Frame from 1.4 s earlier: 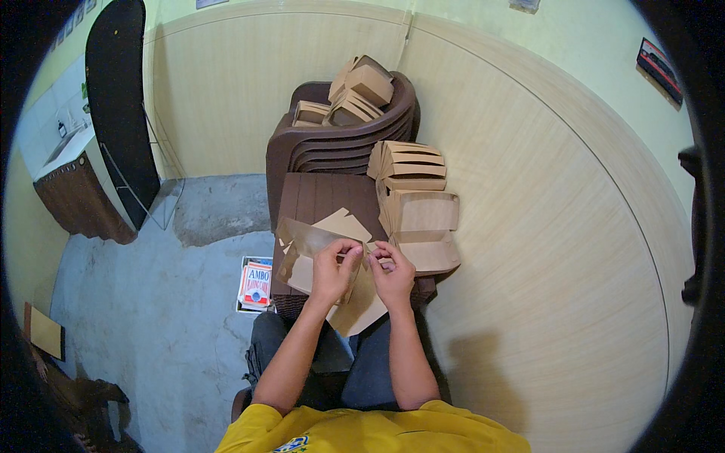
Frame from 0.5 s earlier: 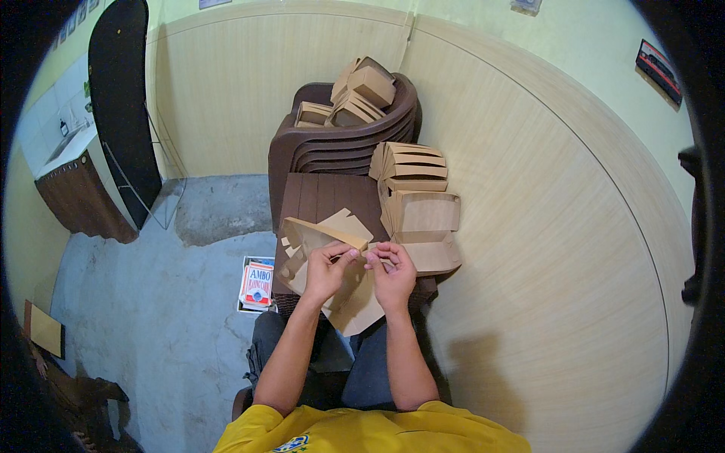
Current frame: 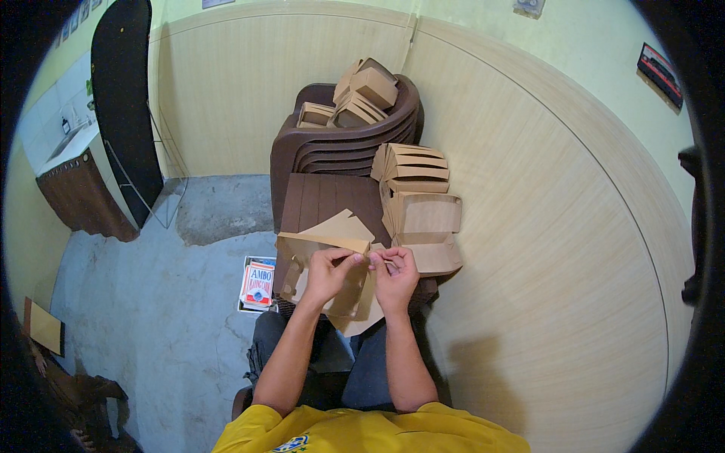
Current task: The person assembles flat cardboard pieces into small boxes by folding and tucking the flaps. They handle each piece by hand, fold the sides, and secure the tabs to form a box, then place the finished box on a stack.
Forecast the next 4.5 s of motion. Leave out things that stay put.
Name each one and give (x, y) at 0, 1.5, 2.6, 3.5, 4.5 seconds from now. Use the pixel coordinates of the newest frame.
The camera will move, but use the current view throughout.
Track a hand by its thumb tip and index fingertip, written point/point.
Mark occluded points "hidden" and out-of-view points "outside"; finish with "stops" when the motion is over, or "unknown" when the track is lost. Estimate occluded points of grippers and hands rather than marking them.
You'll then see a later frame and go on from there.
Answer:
brown cardboard clamshell box: (313, 267) (318, 255) (312, 282) (350, 242) (342, 234)
left hand: (358, 257)/(359, 258) (358, 256)/(359, 256) (358, 266)/(358, 260) (341, 291)/(348, 290) (372, 266)/(370, 249)
right hand: (372, 253)/(384, 250) (361, 264)/(371, 249) (361, 265)/(367, 256) (405, 246)/(417, 227) (392, 252)/(386, 256)

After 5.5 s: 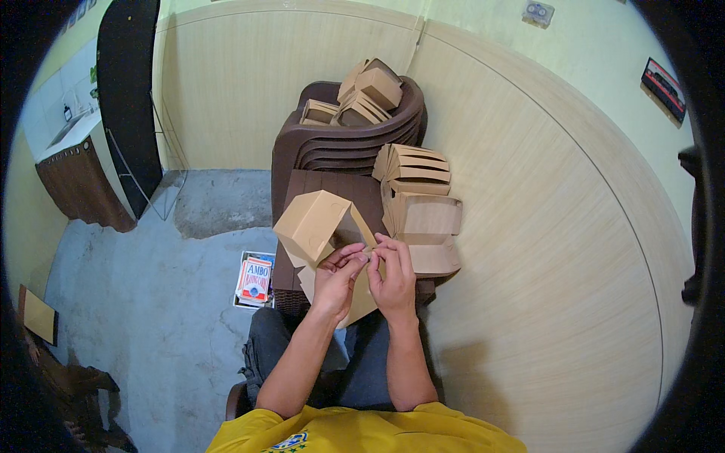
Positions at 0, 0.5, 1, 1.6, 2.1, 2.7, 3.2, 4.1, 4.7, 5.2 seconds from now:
brown cardboard clamshell box: (319, 229) (316, 230) (311, 229) (307, 230) (337, 221) (363, 232) (342, 245) (355, 257) (402, 212) (434, 225)
left hand: (361, 257)/(360, 245) (364, 254)/(364, 242) (367, 254)/(367, 246) (362, 254)/(361, 246) (356, 268)/(358, 256) (321, 259)/(305, 237) (316, 251)/(316, 238) (347, 291)/(333, 251) (388, 240)/(366, 193) (416, 209)/(403, 191)
right hand: (375, 254)/(378, 251) (379, 250)/(381, 247) (381, 251)/(381, 247) (368, 257)/(372, 249) (368, 256)/(385, 238) (404, 254)/(416, 241) (365, 281)/(362, 260) (374, 240)/(378, 257) (405, 264)/(412, 242) (406, 264)/(409, 254)

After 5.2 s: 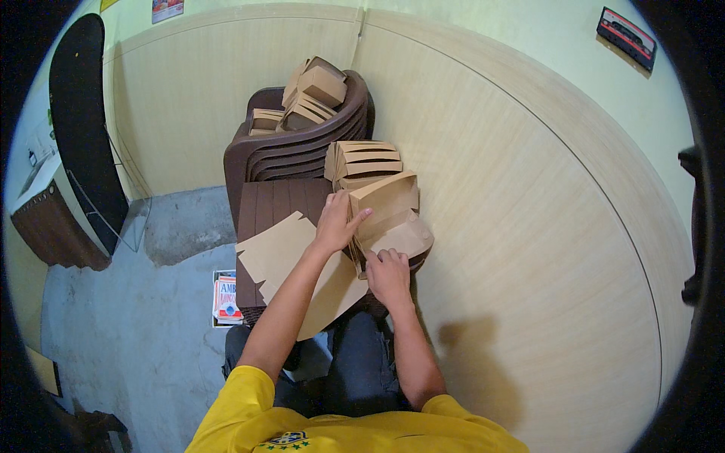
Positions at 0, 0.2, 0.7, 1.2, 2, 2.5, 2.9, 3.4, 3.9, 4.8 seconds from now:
flat die-cut cardboard sheet: (297, 273) (297, 273) (297, 273) (300, 257) (281, 250) (278, 245) (279, 246) (277, 245) (277, 246) (279, 252)
left hand: (368, 208)/(353, 192) (371, 204)/(361, 181) (346, 215)/(327, 192) (299, 310)/(302, 301) (282, 285)/(280, 277) (279, 278)/(278, 271) (280, 278)/(278, 271) (279, 279)/(278, 272) (279, 277)/(278, 270) (287, 308)/(286, 293)
right hand: (367, 265)/(369, 255) (361, 257)/(367, 251) (350, 266)/(365, 261) (355, 268)/(365, 256) (311, 280)/(317, 274) (284, 291)/(285, 279) (326, 269)/(329, 266) (318, 263)/(319, 257) (313, 264)/(317, 257) (329, 267)/(338, 251)

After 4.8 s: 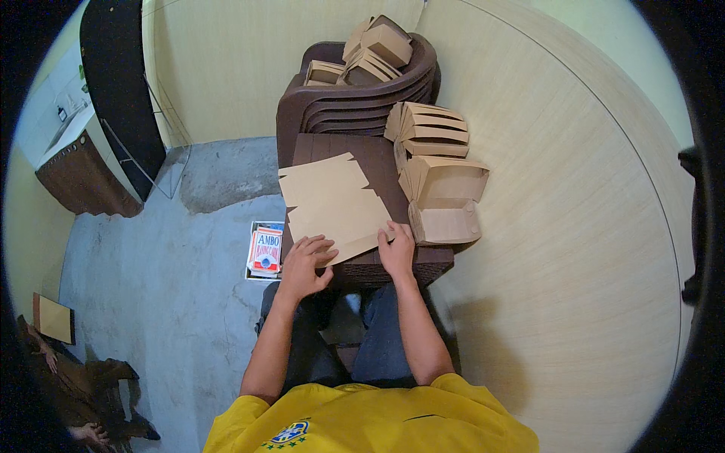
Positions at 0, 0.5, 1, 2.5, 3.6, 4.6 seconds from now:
flat die-cut cardboard sheet: (333, 208) (322, 246) (342, 229) (328, 226) (344, 219) (308, 225)
left hand: (334, 268)/(334, 252) (330, 244)/(328, 227) (353, 231)/(350, 215) (337, 217)/(341, 201) (340, 238)/(339, 215) (265, 201)/(265, 189)
right hand: (381, 231)/(393, 215) (373, 241)/(389, 220) (395, 206)/(380, 206) (336, 214)/(357, 197) (375, 228)/(382, 219) (315, 276)/(332, 226)

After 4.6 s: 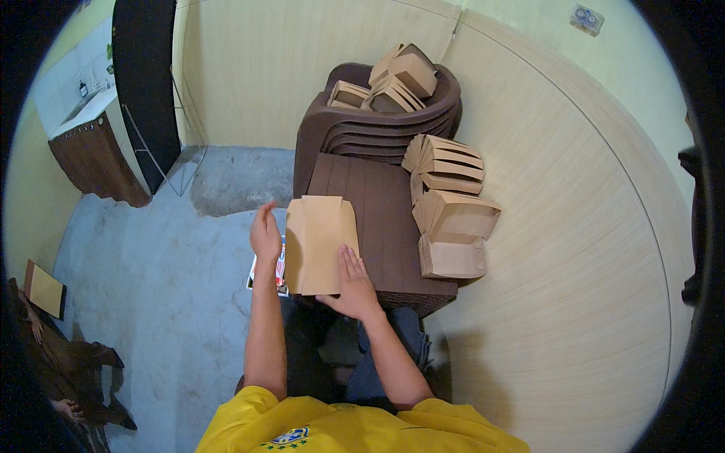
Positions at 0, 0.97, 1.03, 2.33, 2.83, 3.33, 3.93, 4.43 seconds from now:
flat die-cut cardboard sheet: (321, 245) (324, 252) (324, 252) (347, 227) (346, 230) (346, 217) (350, 205) (351, 207)
left hand: (280, 216)/(282, 204) (343, 241)/(347, 226) (343, 241)/(347, 226) (335, 283)/(331, 267) (340, 290)/(336, 273) (334, 261)/(331, 259) (346, 260)/(343, 234) (334, 263)/(330, 235)
right hand: (321, 295)/(343, 249) (333, 243)/(358, 224) (334, 261)/(360, 235) (395, 241)/(401, 238) (363, 292)/(366, 276) (367, 259)/(378, 258) (364, 247)/(369, 235) (387, 259)/(391, 247)

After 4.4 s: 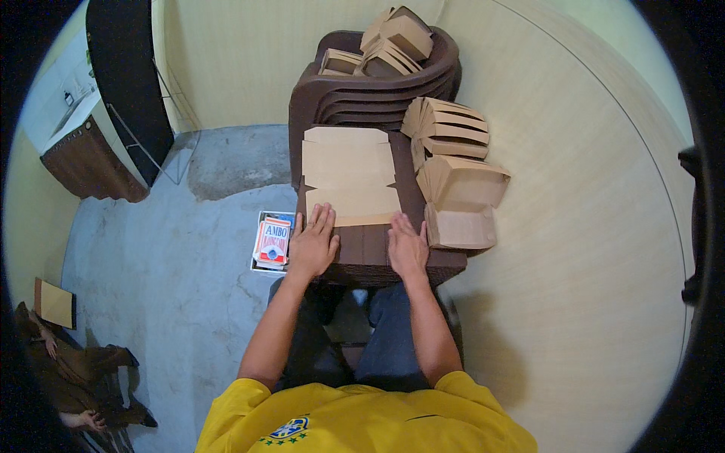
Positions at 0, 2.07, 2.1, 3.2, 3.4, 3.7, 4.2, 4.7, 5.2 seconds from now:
flat die-cut cardboard sheet: (350, 178) (340, 216) (340, 215) (339, 205) (339, 205) (341, 218) stops
left hand: (335, 238)/(330, 209) (373, 242)/(373, 221) (373, 242)/(373, 221) (387, 241)/(374, 207) (384, 241)/(375, 208) (387, 252)/(375, 227) (379, 235)/(369, 214) (377, 234)/(361, 199) (377, 235)/(370, 207)
right hand: (391, 231)/(395, 217) (363, 234)/(387, 212) (362, 228)/(385, 208) (379, 273)/(411, 244) (375, 252)/(408, 226) (387, 213)/(403, 197) (380, 210)/(390, 205) (375, 210)/(381, 205) (370, 236)/(387, 211)

